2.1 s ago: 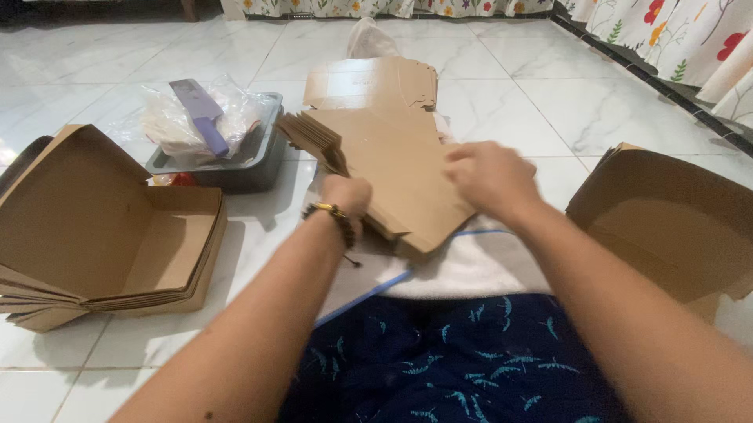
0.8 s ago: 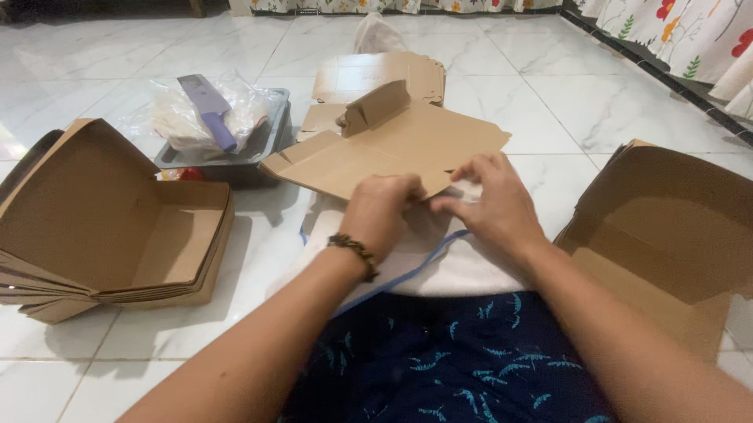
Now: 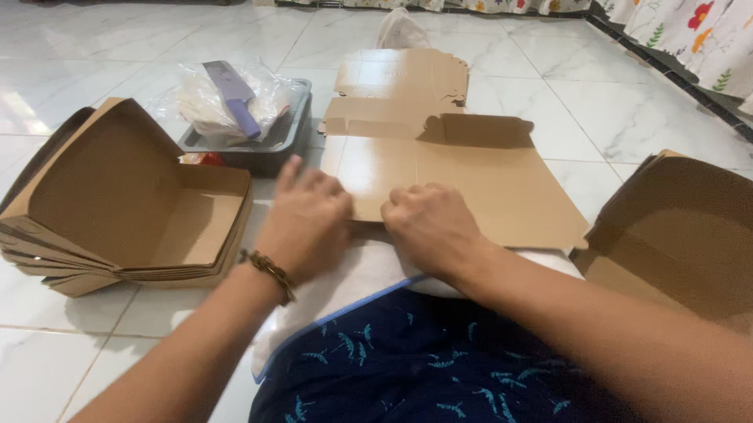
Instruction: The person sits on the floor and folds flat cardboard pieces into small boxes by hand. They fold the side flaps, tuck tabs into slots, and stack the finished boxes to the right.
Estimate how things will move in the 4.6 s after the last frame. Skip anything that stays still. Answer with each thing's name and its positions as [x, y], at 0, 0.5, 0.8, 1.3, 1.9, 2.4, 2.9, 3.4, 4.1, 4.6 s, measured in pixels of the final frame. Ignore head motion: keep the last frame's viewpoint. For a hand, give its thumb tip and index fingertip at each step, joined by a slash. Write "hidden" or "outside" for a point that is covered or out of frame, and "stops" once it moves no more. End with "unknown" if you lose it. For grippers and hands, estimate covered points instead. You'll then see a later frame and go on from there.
bundle of flat brown cardboard box blanks: [441, 182] [440, 180] [439, 175] [443, 163] [443, 158] [443, 157] [446, 155] [449, 164] [438, 144] [437, 149]
left hand: [353, 226]/[342, 216] [361, 236]/[357, 224] [353, 216]/[357, 210] [351, 187]/[355, 178] [372, 186]/[378, 177] [382, 180]/[386, 177] [383, 185]/[394, 175] [411, 180]/[416, 178] [409, 181]/[410, 177] [410, 185]/[433, 167]
right hand: [400, 223]/[402, 222] [396, 226]/[397, 222] [396, 217]/[397, 214] [387, 195]/[389, 196] [404, 173]/[415, 188] [412, 190]/[416, 187] [450, 196]/[455, 190] [446, 185]/[455, 165] [447, 190]/[454, 193] [429, 208]/[446, 188]

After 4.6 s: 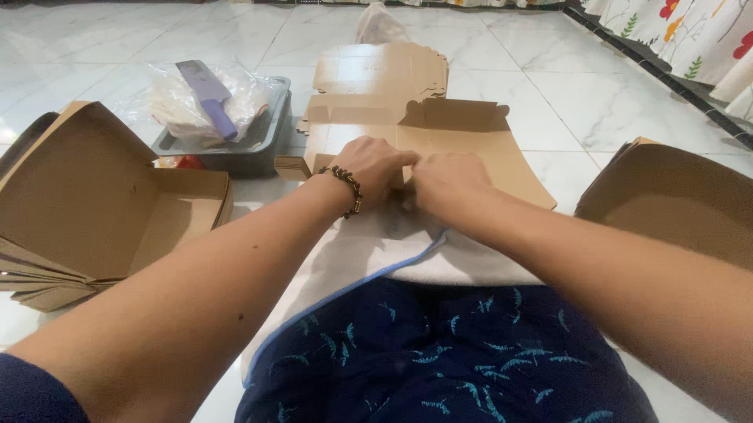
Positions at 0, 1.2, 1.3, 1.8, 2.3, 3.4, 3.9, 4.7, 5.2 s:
bundle of flat brown cardboard box blanks: [418, 147] [415, 143] [416, 144] [416, 138] [410, 131] [415, 143] [414, 145] [418, 172] [414, 176]
left hand: [392, 183]/[414, 165] [450, 182]/[460, 152] [447, 185]/[457, 154] [437, 188]/[443, 188] [465, 193]/[449, 191] [452, 191]/[448, 195] [453, 207]/[458, 150] [395, 223]/[401, 224] [327, 191]/[351, 180]
right hand: [412, 206]/[429, 185] [475, 178]/[477, 175] [472, 179]/[474, 176] [475, 189]/[482, 187] [489, 180]/[489, 180] [519, 173]/[511, 189] [506, 182]/[501, 173] [515, 187]/[481, 163] [483, 248]/[489, 231]

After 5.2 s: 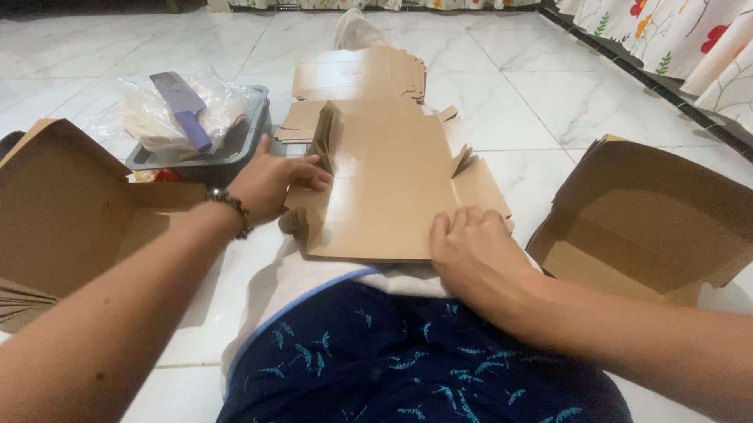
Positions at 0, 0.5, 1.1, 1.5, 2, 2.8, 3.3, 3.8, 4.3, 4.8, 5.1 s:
bundle of flat brown cardboard box blanks: [388, 179] [385, 174] [387, 171] [391, 158] [397, 153] [395, 147] [372, 163] [380, 172] [380, 166] [418, 139] [392, 145]
left hand: [304, 197]/[328, 185] [390, 265]/[395, 206] [337, 244]/[344, 225] [341, 196]/[336, 197] [354, 182]/[334, 173] [389, 198]/[389, 196] [316, 179]/[298, 177] [276, 169]/[273, 162] [452, 195]/[429, 156] [395, 182]/[405, 161] [371, 203]/[372, 199]
right hand: [457, 247]/[464, 230] [448, 235]/[450, 214] [463, 236]/[459, 219] [449, 192]/[456, 194] [439, 183]/[454, 188] [436, 179]/[453, 189] [309, 216]/[318, 210] [456, 171]/[467, 148] [485, 175]/[478, 178] [443, 161]/[439, 154] [407, 194]/[410, 198]

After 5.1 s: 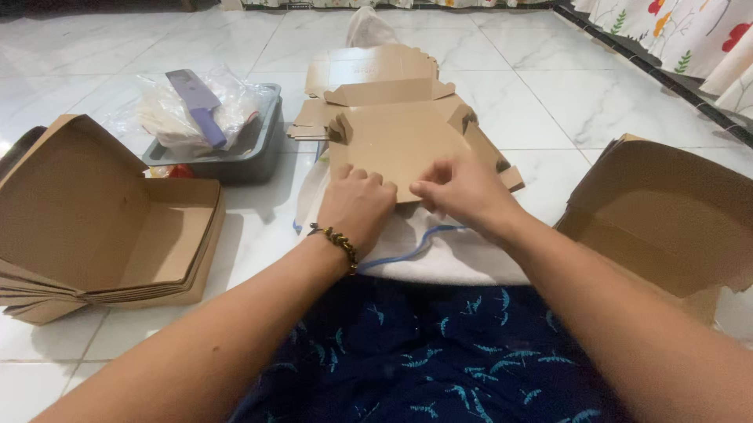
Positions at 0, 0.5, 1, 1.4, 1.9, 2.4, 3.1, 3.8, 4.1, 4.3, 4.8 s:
bundle of flat brown cardboard box blanks: [406, 143] [402, 141] [401, 150] [398, 155] [402, 150] [402, 145] [404, 139] [346, 196] [336, 185] [346, 177] [393, 171]
left hand: [383, 202]/[384, 198] [362, 194]/[368, 189] [340, 208]/[344, 209] [345, 199]/[345, 193] [384, 206]/[381, 202] [392, 197]/[366, 172] [383, 194]/[353, 165] [237, 204]/[248, 184] [218, 190]/[231, 175] [246, 139]/[246, 147] [397, 119]/[337, 84]
right hand: [420, 192]/[423, 197] [463, 190]/[463, 180] [463, 209]/[469, 207] [457, 204]/[451, 200] [452, 211]/[455, 203] [451, 190]/[457, 196] [437, 211]/[442, 196] [294, 172]/[294, 181] [343, 198]/[333, 170] [345, 206]/[339, 176] [378, 206]/[368, 201]

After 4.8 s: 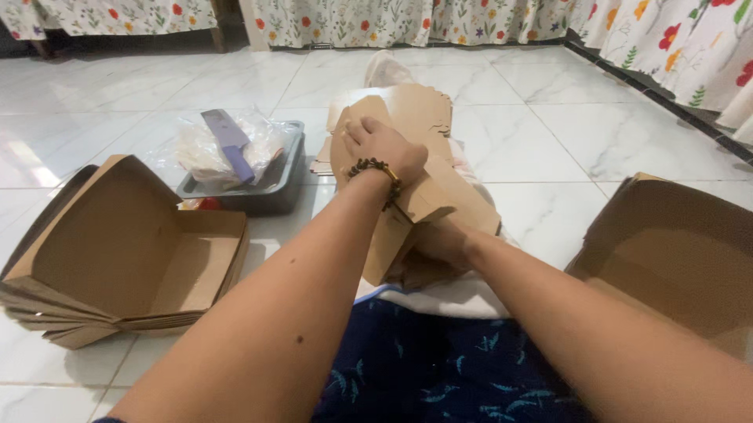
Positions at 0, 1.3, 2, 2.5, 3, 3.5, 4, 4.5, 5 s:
bundle of flat brown cardboard box blanks: [412, 200] [384, 209] [382, 200] [426, 206] [421, 196] [381, 199] [419, 206] [413, 212] [417, 214]
left hand: [416, 151]/[360, 119] [309, 169]/[341, 176] [271, 203]/[267, 174] [432, 227]/[422, 193] [437, 235]/[427, 204] [403, 243]/[397, 202] [432, 238]/[423, 204] [454, 212]/[432, 200] [498, 273]/[464, 239]
right hand: [398, 234]/[388, 229] [366, 146]/[343, 163] [493, 191]/[498, 200] [548, 186]/[534, 204] [507, 215]/[481, 165] [385, 243]/[380, 187] [513, 225]/[530, 206] [511, 221]/[514, 196] [520, 199]/[527, 199]

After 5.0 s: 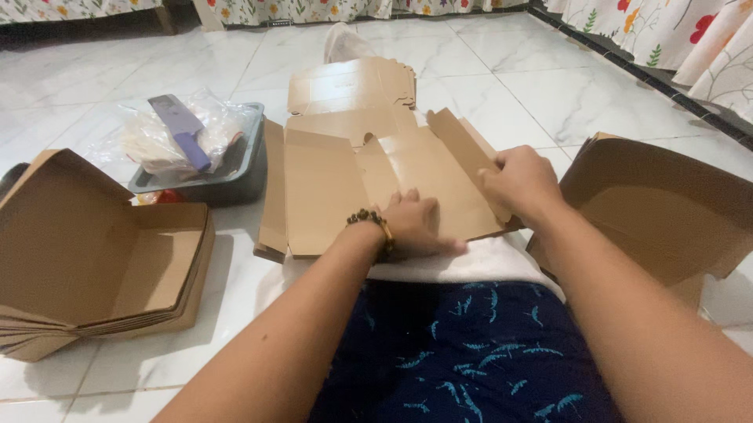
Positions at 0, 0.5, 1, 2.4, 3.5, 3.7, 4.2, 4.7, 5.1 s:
bundle of flat brown cardboard box blanks: [379, 194] [384, 213] [389, 229] [385, 222] [401, 192] stops
single brown cardboard box blank: [382, 188] [385, 182] [374, 157] [362, 160] [396, 157] [391, 162] [335, 143] [334, 143] [366, 115]
left hand: [461, 246]/[429, 217] [433, 233]/[423, 179] [413, 163]/[425, 159] [371, 184]/[396, 168] [319, 199]/[341, 179] [334, 194]/[344, 188] [411, 112]/[400, 140] [399, 156]/[393, 158] [396, 154]/[393, 151]
right hand: [479, 172]/[487, 173] [504, 155]/[484, 167] [480, 134]/[417, 145] [488, 190]/[485, 191] [546, 167]/[511, 181] [503, 175]/[499, 162] [432, 194]/[418, 158] [434, 187]/[421, 180] [409, 176]/[413, 186]

